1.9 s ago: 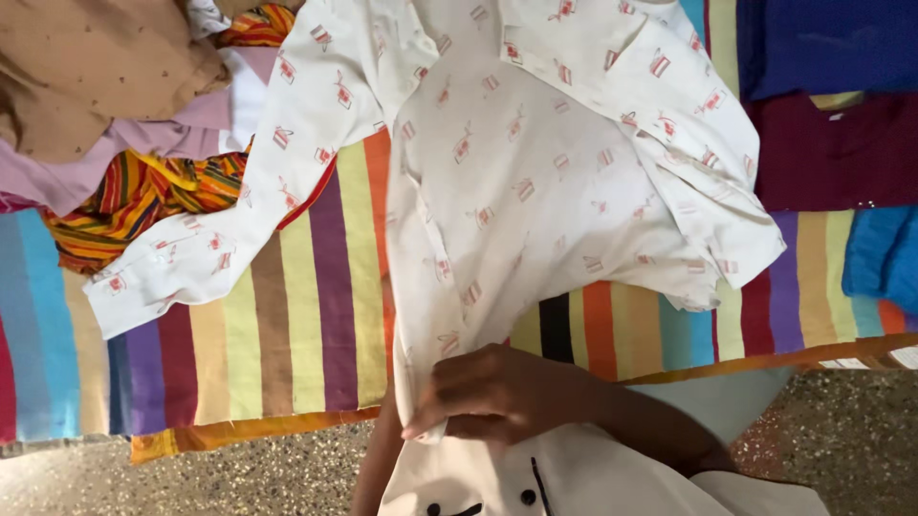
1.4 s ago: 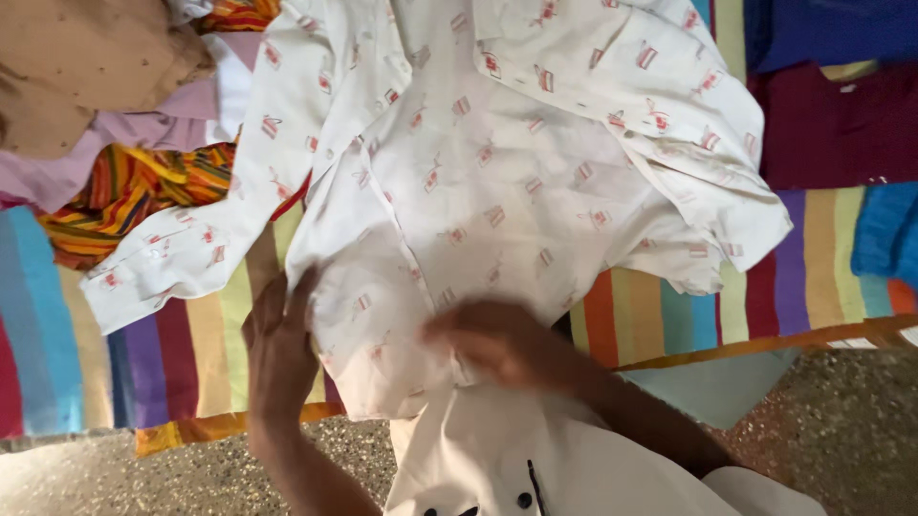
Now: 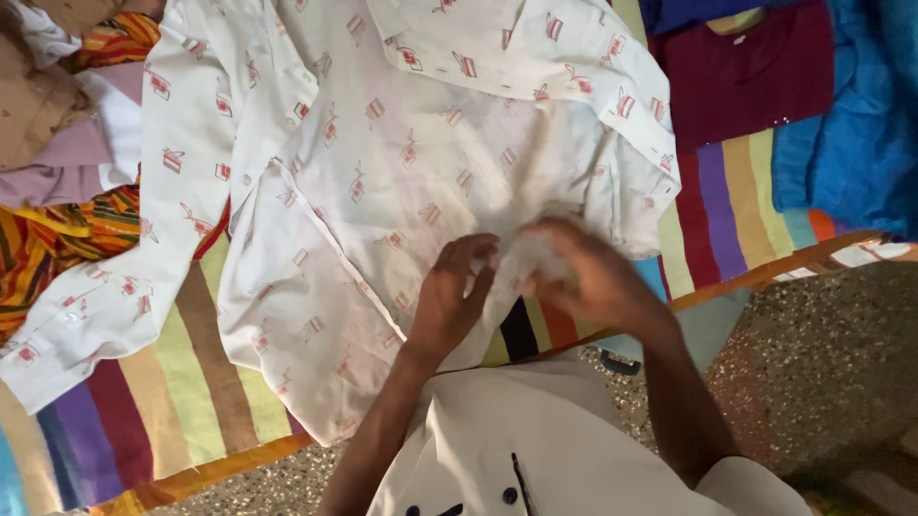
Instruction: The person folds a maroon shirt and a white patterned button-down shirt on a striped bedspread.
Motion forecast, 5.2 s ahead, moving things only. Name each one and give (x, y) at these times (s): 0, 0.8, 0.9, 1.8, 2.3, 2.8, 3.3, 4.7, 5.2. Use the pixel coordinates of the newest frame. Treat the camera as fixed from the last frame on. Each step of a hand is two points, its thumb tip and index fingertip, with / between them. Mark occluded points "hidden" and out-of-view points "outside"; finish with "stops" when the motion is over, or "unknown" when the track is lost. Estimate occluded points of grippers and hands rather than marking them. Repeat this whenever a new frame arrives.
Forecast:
white patterned button-down shirt: (416, 179) (386, 181) (373, 191) (340, 205) (300, 215) (267, 223) (308, 214) (296, 264) (276, 249)
left hand: (492, 267)/(495, 243) (455, 236)/(458, 219) (427, 224)/(438, 204) (368, 263)/(354, 246) (376, 118)/(352, 108) (342, 81)/(344, 91) (470, 195)/(465, 176) (356, 210)/(341, 171) (369, 236)/(314, 220)
right hand: (542, 266)/(545, 225) (607, 227)/(609, 230) (508, 334)/(501, 319) (355, 61)/(376, 43) (436, 57)/(449, 89) (443, 125)/(418, 122) (446, 151)/(420, 140) (398, 129)/(378, 110) (390, 149)/(370, 131)

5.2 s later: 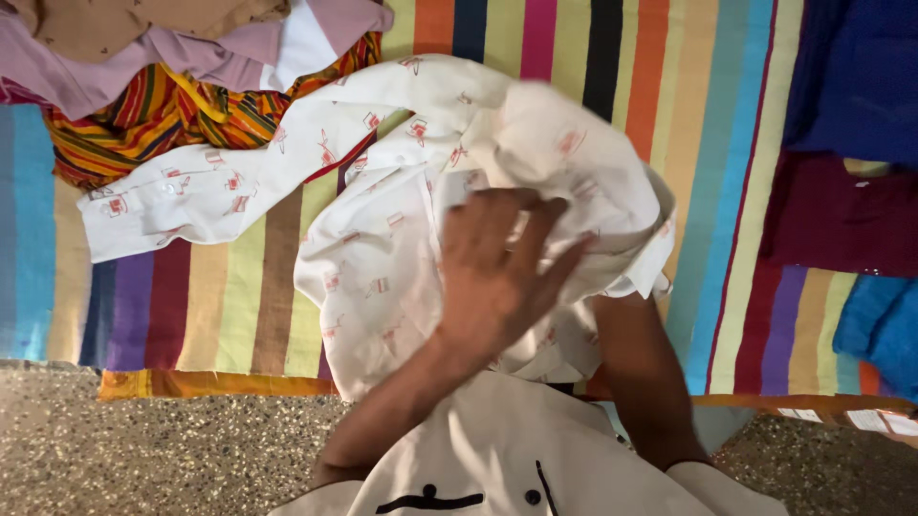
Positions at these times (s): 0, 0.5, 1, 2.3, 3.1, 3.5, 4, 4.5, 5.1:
white patterned button-down shirt: (430, 201) (450, 202) (479, 202) (500, 214) (503, 219) (499, 233) (466, 229) (468, 225) (464, 208)
left hand: (579, 231)/(554, 197) (620, 253)/(597, 242) (623, 272)/(645, 250) (595, 307)/(578, 296) (592, 318)/(602, 303) (473, 163)/(460, 142) (410, 113)/(436, 127) (430, 122)/(418, 143) (569, 286)/(554, 246)
right hand: (545, 162)/(533, 139) (524, 125)/(514, 100) (561, 126)/(555, 100) (564, 161)/(559, 135) (551, 184)/(549, 157) (504, 131)/(501, 104) (519, 146)/(517, 118) (498, 131)/(497, 101) (518, 199)/(519, 170)

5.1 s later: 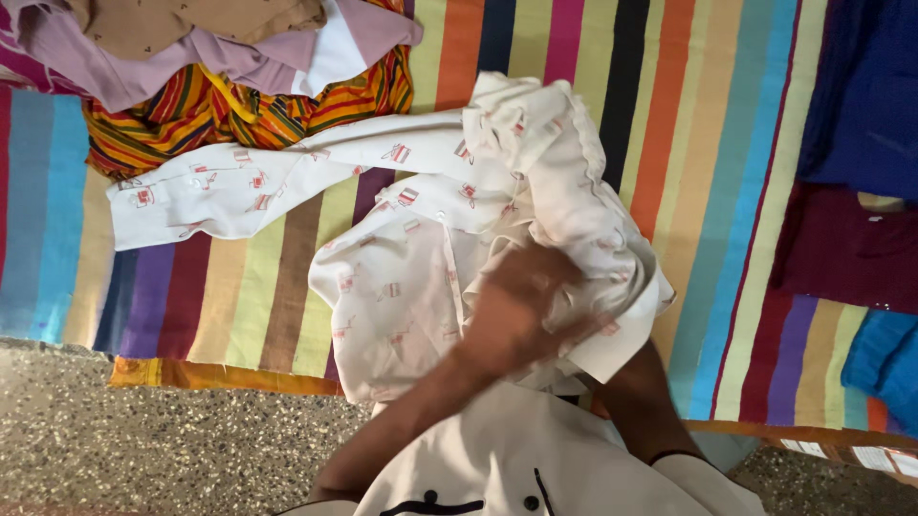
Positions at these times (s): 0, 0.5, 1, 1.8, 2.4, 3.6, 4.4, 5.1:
white patterned button-down shirt: (480, 229) (521, 253) (483, 233) (498, 235) (507, 241) (507, 274) (509, 271) (492, 244)
left hand: (581, 310)/(568, 271) (525, 202)/(508, 172) (399, 89)/(377, 74) (460, 114)/(446, 64) (408, 120)/(411, 96) (549, 194)/(575, 155) (556, 190)/(547, 189) (483, 180)/(468, 132)
right hand: (532, 224)/(534, 196) (516, 183)/(521, 154) (513, 220)/(517, 188) (551, 229)/(555, 191) (588, 204)/(598, 162) (645, 201)/(662, 188) (596, 216)/(621, 173) (848, 158)/(879, 153)

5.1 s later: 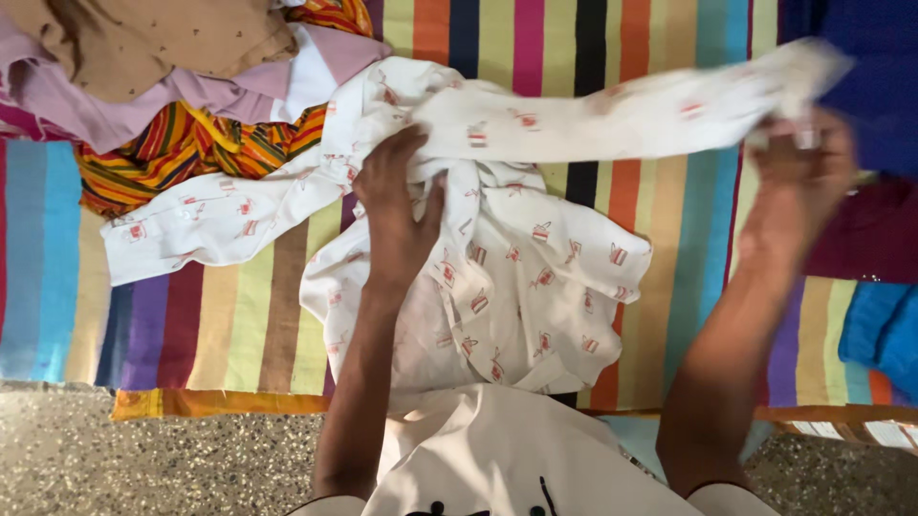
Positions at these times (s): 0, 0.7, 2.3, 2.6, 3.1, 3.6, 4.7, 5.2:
white patterned button-down shirt: (466, 244) (460, 225) (539, 216) (536, 202) (525, 180) (548, 205) (542, 226) (540, 240)
left hand: (449, 183)/(428, 139) (384, 212)/(375, 184) (474, 34)/(465, 46) (483, 63)/(480, 65) (480, 27)/(474, 9) (508, 41)/(554, 11) (556, 132)/(555, 88) (525, 120)/(598, 94)
right hand: (785, 129)/(811, 120) (656, 171)/(657, 164) (767, 270)/(786, 257) (691, 135)/(689, 122) (616, 0)/outside (643, 59)/(621, 26) (605, 158)/(605, 134) (595, 169)/(606, 128)

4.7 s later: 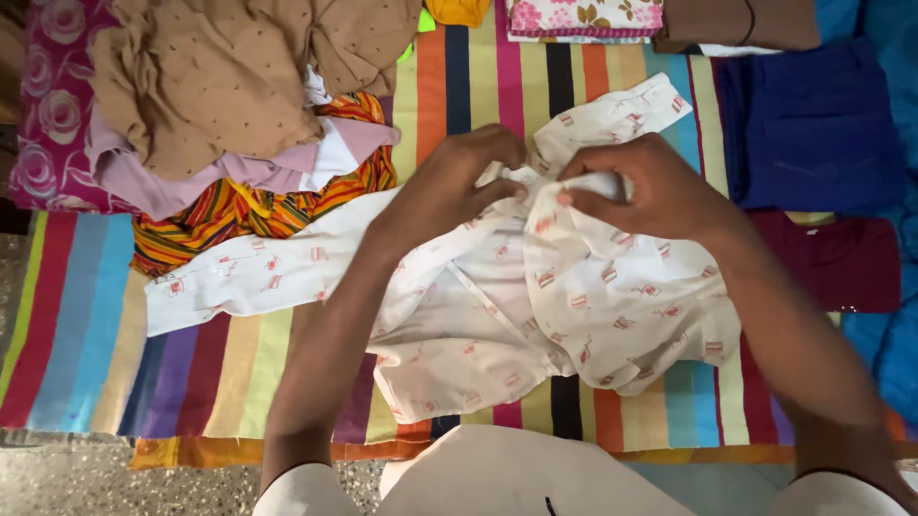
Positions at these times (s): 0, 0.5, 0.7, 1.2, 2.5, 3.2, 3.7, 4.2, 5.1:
white patterned button-down shirt: (531, 272) (529, 282) (530, 282) (528, 296) (508, 308) (530, 328) (543, 323) (508, 315) (507, 286)
left hand: (522, 191)/(516, 163) (499, 187)/(546, 161) (514, 187)/(554, 154) (524, 219)/(529, 157) (457, 371)/(462, 338) (450, 262)/(457, 231) (433, 267)/(435, 250) (392, 304)/(389, 281) (426, 276)/(422, 268)
right hand: (566, 209)/(563, 194) (557, 214)/(559, 184) (552, 210)/(553, 171) (564, 231)/(567, 212) (587, 352)/(568, 338) (630, 323)/(620, 297) (691, 289)/(696, 272) (691, 267)/(697, 265) (686, 309)/(698, 302)

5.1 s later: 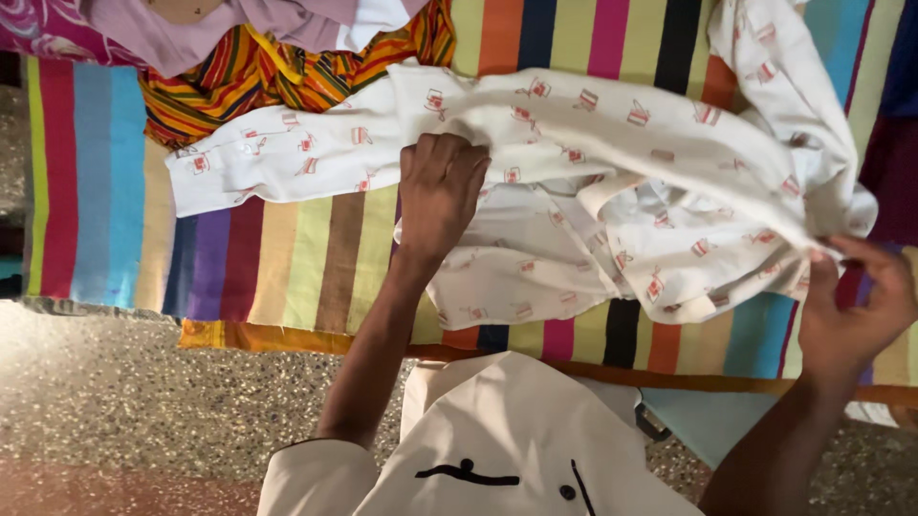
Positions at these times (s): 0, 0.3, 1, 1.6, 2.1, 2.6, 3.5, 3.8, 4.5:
white patterned button-down shirt: (588, 186) (583, 189) (655, 234) (851, 221) (636, 95) (685, 46) (622, 112) (654, 171) (596, 207)
left hand: (486, 159)/(483, 149) (485, 163)/(484, 146) (382, 142)/(362, 132) unknown
right hand: (814, 254)/(837, 250) (839, 236)/(869, 228) outside unknown

